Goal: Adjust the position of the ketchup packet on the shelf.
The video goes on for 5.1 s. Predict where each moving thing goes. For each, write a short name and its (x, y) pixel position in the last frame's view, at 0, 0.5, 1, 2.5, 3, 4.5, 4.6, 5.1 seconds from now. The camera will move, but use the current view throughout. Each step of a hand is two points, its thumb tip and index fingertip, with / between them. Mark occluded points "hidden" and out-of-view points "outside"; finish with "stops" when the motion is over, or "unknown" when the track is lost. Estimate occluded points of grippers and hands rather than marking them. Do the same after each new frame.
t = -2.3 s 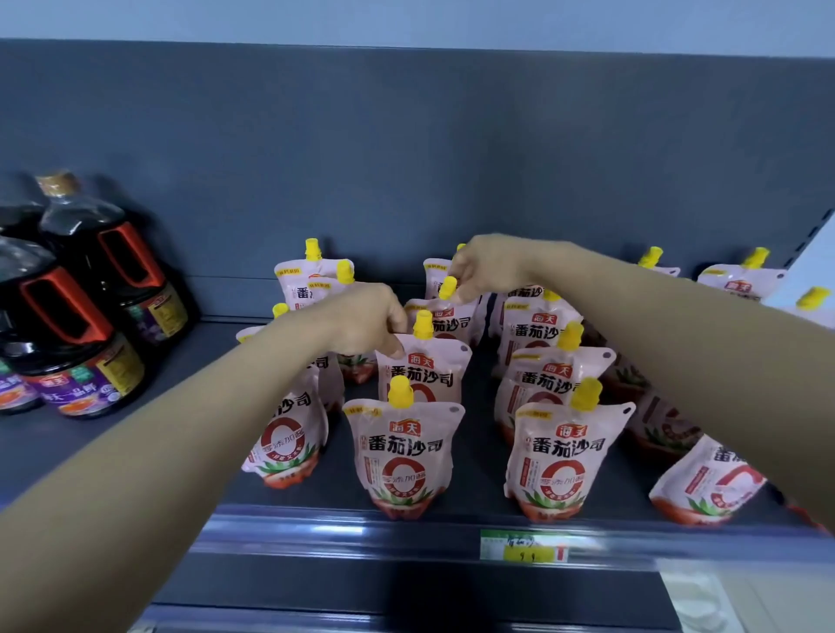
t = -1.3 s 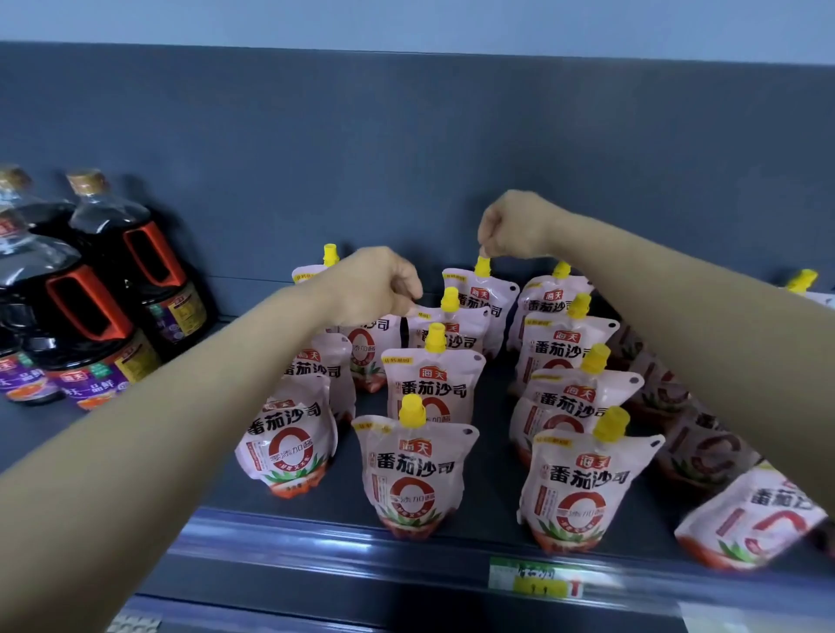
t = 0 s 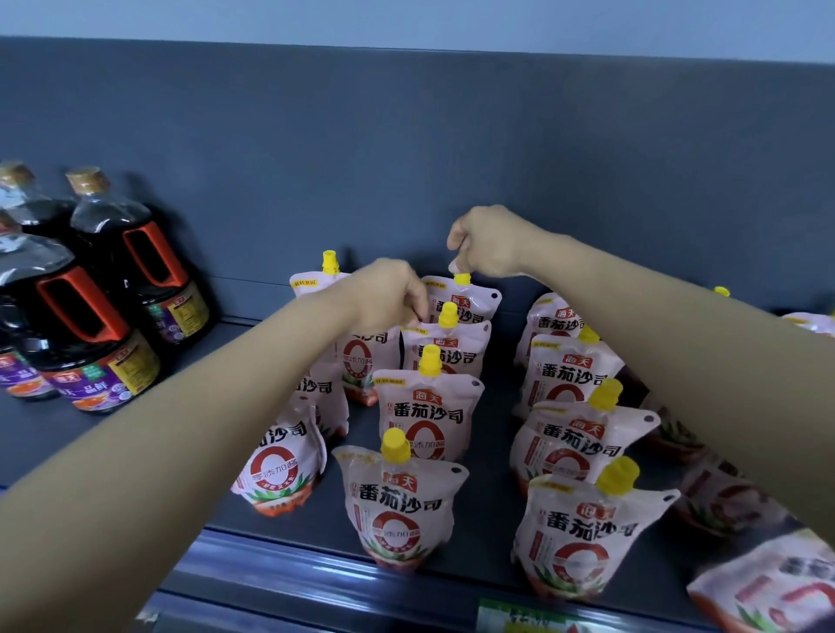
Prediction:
pink ketchup pouch with yellow cap: (446, 350) (416, 356) stops
pink ketchup pouch with yellow cap: (462, 303) (426, 310) stops
pink ketchup pouch with yellow cap: (279, 461) (279, 461) (280, 446) (264, 491) stops
pink ketchup pouch with yellow cap: (324, 392) (324, 392) (306, 366) (299, 384) (308, 387) (328, 407) stops
pink ketchup pouch with yellow cap: (363, 352) (363, 352) (363, 352) (366, 341) (334, 324) (339, 335) stops
left hand: (410, 313)/(423, 312) (223, 309)/(258, 312) (239, 420)/(221, 431) (245, 356)/(256, 348) (247, 356)/(245, 361) (278, 301)/(279, 312) (277, 300)/(278, 314) (271, 298)/(278, 297)
right hand: (451, 268)/(452, 250) (320, 338)/(320, 327) (273, 350)/(308, 352) (345, 295)/(360, 286) (303, 294)/(313, 293) (311, 258)/(340, 264) (312, 257)/(334, 271) (300, 236)/(324, 249)

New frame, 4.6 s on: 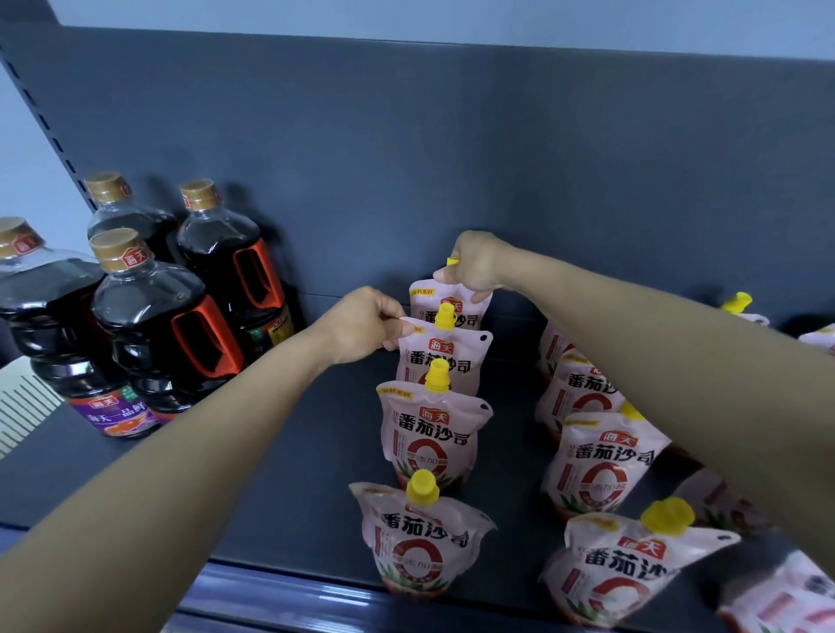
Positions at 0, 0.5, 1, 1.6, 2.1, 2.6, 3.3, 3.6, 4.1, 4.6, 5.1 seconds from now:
pink ketchup pouch with yellow cap: (603, 459) (603, 459) (603, 459) (603, 459) (603, 459) (630, 463) (640, 466) (653, 481) (609, 451) stops
pink ketchup pouch with yellow cap: (584, 389) (584, 389) (584, 389) (584, 389) (584, 389) (584, 389) (584, 389) (584, 389) (600, 378) stops
pink ketchup pouch with yellow cap: (556, 343) (556, 343) (556, 343) (556, 343) (556, 343) (556, 343) (556, 343) (556, 343) (556, 343) (556, 343) (600, 324)
pink ketchup pouch with yellow cap: (420, 538) (420, 538) (420, 538) (421, 529) (433, 561) stops
pink ketchup pouch with yellow cap: (432, 431) (432, 431) (432, 431) (435, 406) (555, 505) stops
pink ketchup pouch with yellow cap: (442, 355) (442, 355) (419, 391) (433, 348) stops
left hand: (408, 326)/(407, 340) (408, 325)/(413, 324) (366, 377)/(361, 394) (385, 487)/(398, 486) (399, 487)/(411, 485) (626, 536)/(635, 492) (641, 531)/(621, 528) (610, 518)/(633, 511) (578, 422)/(569, 428) (553, 426)/(567, 432) (568, 357)/(557, 354)
right hand: (436, 277)/(458, 291) (438, 256)/(463, 269) (434, 418)/(437, 410) (429, 387)/(434, 387) (466, 364)/(458, 347) (630, 431)/(616, 401) (603, 425)/(623, 429) (645, 420)/(619, 409) (596, 363)/(638, 362) (605, 371)/(608, 366) (612, 308)/(607, 301)

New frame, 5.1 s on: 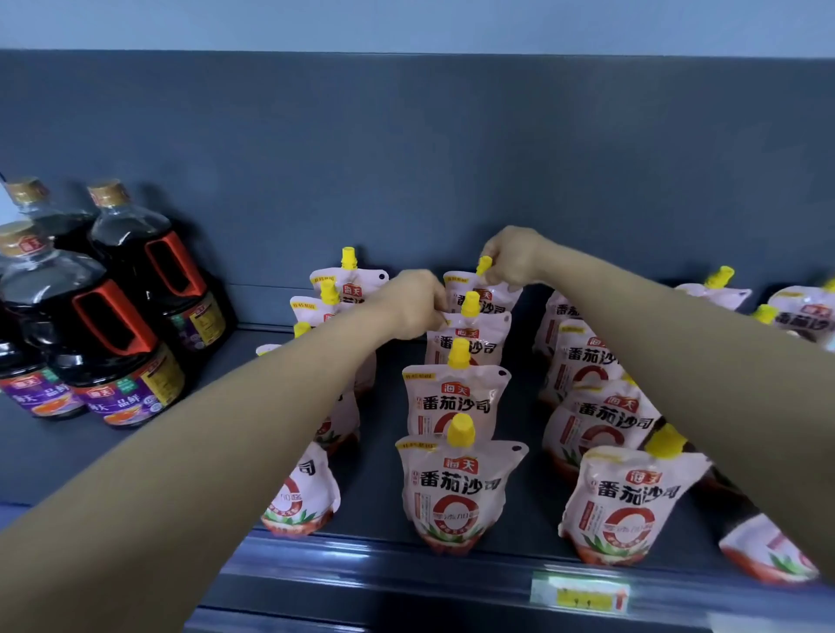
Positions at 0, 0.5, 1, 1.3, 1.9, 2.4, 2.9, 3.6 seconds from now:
pink ketchup pouch with yellow cap: (626, 504) (626, 504) (626, 504) (626, 504) (629, 503) (641, 519) stops
pink ketchup pouch with yellow cap: (772, 548) (772, 548) (772, 548) (772, 548) (772, 548) (772, 548) (809, 517) (778, 504)
pink ketchup pouch with yellow cap: hidden hidden (774, 445) (774, 445) (774, 445) (774, 445) (810, 424) (804, 423)
left hand: (440, 322)/(435, 321) (445, 325)/(436, 328) (466, 279)/(477, 274) (628, 368)/(621, 361) (639, 471)/(612, 480) (832, 470)/(826, 443) outside (817, 475)/(802, 494)
right hand: (485, 279)/(488, 274) (479, 274)/(473, 271) (547, 242)/(541, 231) (644, 297)/(626, 291) (659, 395)/(686, 409) (803, 359)/(772, 344) outside outside

